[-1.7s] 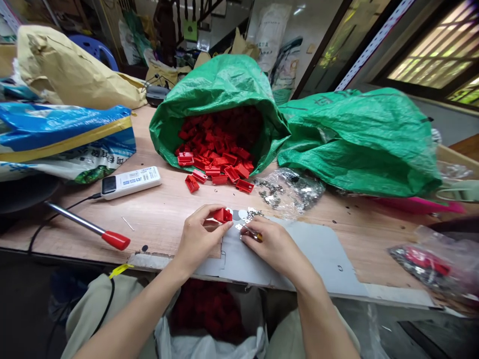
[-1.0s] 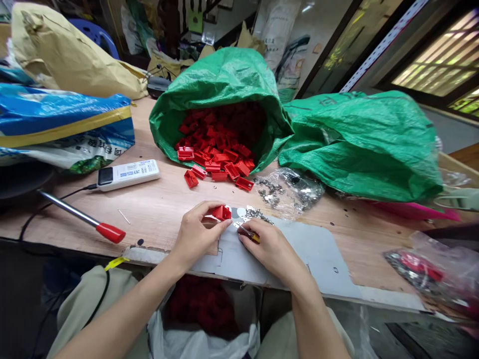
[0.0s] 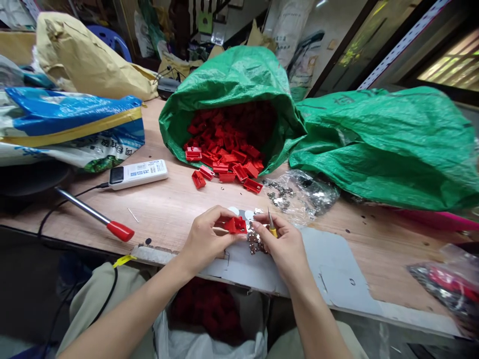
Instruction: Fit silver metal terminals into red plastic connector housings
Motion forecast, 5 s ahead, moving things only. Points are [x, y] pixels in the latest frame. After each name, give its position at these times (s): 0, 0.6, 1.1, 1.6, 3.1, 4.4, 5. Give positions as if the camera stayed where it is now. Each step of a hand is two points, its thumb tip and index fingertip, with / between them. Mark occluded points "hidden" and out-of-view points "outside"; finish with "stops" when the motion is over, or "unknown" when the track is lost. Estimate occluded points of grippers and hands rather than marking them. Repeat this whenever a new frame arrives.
red plastic connector housing: [236, 225] [236, 229] [239, 233] [245, 250] [244, 263] stops
small yellow-handled pick tool: [272, 228] [265, 228] [261, 224] [268, 241] [254, 280] [270, 292] [262, 290]
left hand: [246, 235]/[237, 221] [248, 239]/[233, 227] [248, 242]/[238, 231] [254, 260]/[250, 252] [247, 280]/[254, 260] [249, 282]/[254, 262] [249, 281]/[255, 264]
right hand: [251, 221]/[252, 219] [247, 220]/[247, 214] [245, 225]/[246, 215] [247, 245]/[256, 231] [259, 281]/[249, 283] [258, 280]/[250, 283] [256, 278]/[249, 285]

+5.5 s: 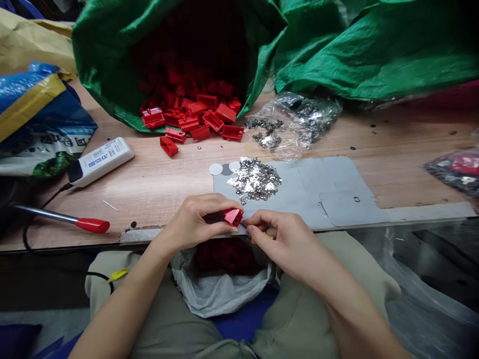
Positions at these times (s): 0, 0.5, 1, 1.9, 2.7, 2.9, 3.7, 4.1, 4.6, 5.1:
red plastic connector housing: [234, 216] [234, 217] [233, 216] [210, 195] [223, 296] hidden hidden hidden hidden hidden
red plastic connector housing: hidden hidden hidden hidden hidden hidden [195, 194] [192, 193] [186, 195] [205, 215]
small yellow-handled pick tool: [263, 232] [263, 235] [250, 227] [252, 221] [293, 209] [272, 179] hidden hidden [269, 140] [243, 202]
left hand: [240, 232]/[243, 213] [241, 231]/[245, 215] [240, 231]/[243, 211] [200, 178]/[211, 196] [217, 279]/[217, 276] [237, 301]/[234, 269] [181, 179]/[203, 174] [183, 174]/[197, 183] [179, 175]/[191, 186] [204, 192]/[206, 204]
right hand: [250, 227]/[245, 235] [250, 227]/[247, 236] [251, 226]/[247, 227] [248, 225]/[242, 209] [274, 190]/[274, 175] [263, 178]/[265, 164] [215, 177]/[226, 192] [260, 132]/[257, 135] [236, 142]/[249, 144] [214, 200]/[218, 194]

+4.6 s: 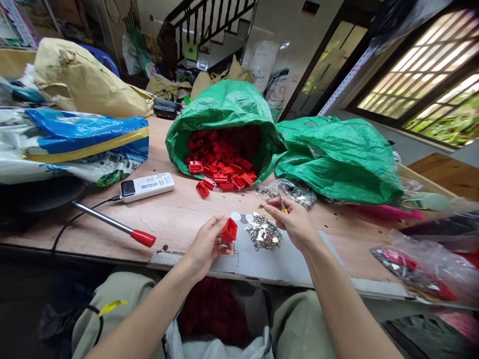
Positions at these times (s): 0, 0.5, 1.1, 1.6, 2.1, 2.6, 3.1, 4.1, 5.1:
red plastic connector housing: [228, 231] [241, 250] [239, 252] [241, 256] [230, 281] [249, 238] [238, 250] [240, 251] [239, 255]
small yellow-handled pick tool: [284, 208] [269, 246] [263, 244] [270, 249] [253, 266] [267, 238] [267, 250] [263, 250] [259, 246]
left hand: [231, 216]/[229, 226] [246, 232]/[239, 242] [245, 234]/[240, 244] [249, 238]/[249, 245] [237, 265]/[240, 267] [250, 250]/[253, 234] [244, 258]/[248, 251] [241, 258]/[244, 247] [233, 258]/[246, 249]
right hand: [264, 204]/[267, 206] [249, 240]/[249, 236] [252, 243]/[248, 253] [252, 247]/[255, 261] [237, 276]/[234, 270] [264, 237]/[259, 241] [259, 249]/[258, 253] [250, 259]/[252, 259] [249, 256]/[250, 255]

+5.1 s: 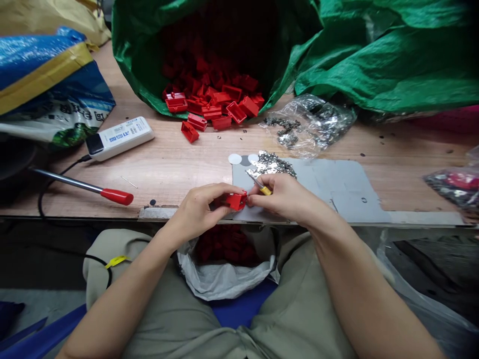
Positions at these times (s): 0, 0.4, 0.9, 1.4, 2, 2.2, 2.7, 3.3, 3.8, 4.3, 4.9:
red plastic connector housing: [237, 201] [237, 198] [238, 195] [239, 197] [240, 197] [239, 197] [239, 197] [240, 198] [239, 197] [240, 198] [227, 175]
small yellow-handled pick tool: [263, 188] [260, 189] [259, 199] [257, 202] [253, 198] [254, 200] [254, 200] [254, 200] [255, 201] [253, 200] [269, 176]
left hand: [230, 205]/[245, 194] [236, 205]/[244, 192] [239, 204]/[243, 189] [238, 204]/[242, 190] [238, 204]/[244, 192] [237, 204]/[243, 192] [237, 204]/[243, 192] [240, 204]/[246, 192] [239, 204]/[244, 192] [240, 203]/[248, 192] [228, 176]/[220, 159]
right hand: [251, 200]/[253, 200] [248, 194]/[248, 190] [261, 201]/[257, 204] [260, 201]/[255, 210] [254, 200]/[249, 207] [254, 200]/[249, 208] [259, 200]/[251, 206] [256, 200]/[250, 207] [257, 201]/[253, 207] [256, 201]/[255, 209] [272, 176]/[262, 173]

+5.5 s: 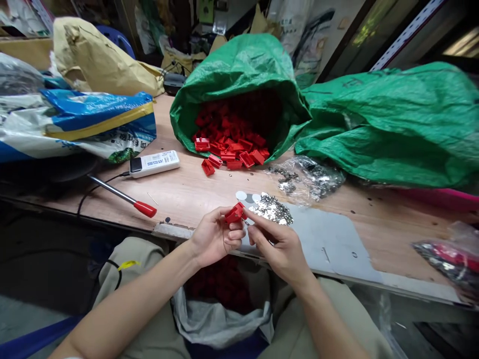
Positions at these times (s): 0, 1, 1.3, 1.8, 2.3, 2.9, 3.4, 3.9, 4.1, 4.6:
red plastic connector housing: [207, 167] [207, 167] [211, 168] [238, 216] [238, 215] [238, 215] [235, 214] [235, 218] [237, 221] [236, 217]
small yellow-handled pick tool: [253, 230] [236, 186] [219, 165] [290, 185] [295, 171] [294, 168] [263, 208] [258, 217] [253, 214] [257, 212]
left hand: [234, 208]/[235, 218] [249, 300]/[249, 285] [237, 224]/[240, 220] [242, 223]/[243, 217] [241, 223]/[242, 216] [241, 223]/[241, 217] [238, 217]/[235, 210] [237, 220]/[238, 215] [238, 224]/[240, 218] [238, 221]/[238, 214]
right hand: [251, 228]/[240, 209] [220, 180]/[225, 177] [214, 169]/[215, 176] [283, 186]/[277, 187] [282, 175]/[286, 177] [278, 167]/[284, 170] [244, 201]/[247, 200] [242, 211]/[241, 204] [240, 216]/[239, 209] [244, 211]/[243, 212]

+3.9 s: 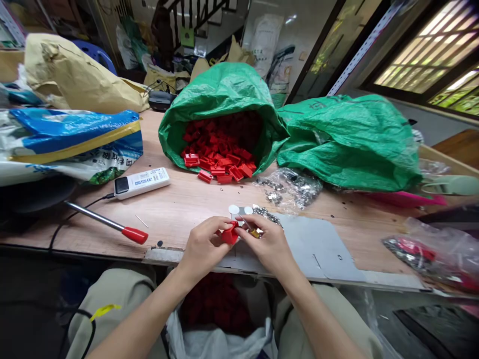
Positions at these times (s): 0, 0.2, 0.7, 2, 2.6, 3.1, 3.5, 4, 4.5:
red plastic connector housing: [231, 234] [233, 237] [231, 234] [235, 228] [238, 228] [237, 230] [237, 228] [233, 229] [229, 226]
small yellow-handled pick tool: [253, 231] [248, 229] [251, 227] [253, 224] [256, 222] [256, 221] [257, 222] [251, 225] [250, 225]
left hand: [233, 236]/[234, 232] [234, 241]/[236, 235] [234, 238]/[234, 230] [239, 235]/[236, 225] [242, 235]/[239, 224] [241, 237]/[238, 225] [240, 234]/[239, 225] [236, 235]/[236, 225] [235, 233]/[226, 223]
right hand: [237, 227]/[235, 220] [236, 233]/[234, 224] [239, 228]/[238, 227] [246, 219]/[244, 230] [249, 221]/[250, 229] [248, 221]/[248, 229] [251, 220]/[245, 229] [242, 222]/[243, 232] [241, 224]/[240, 234]

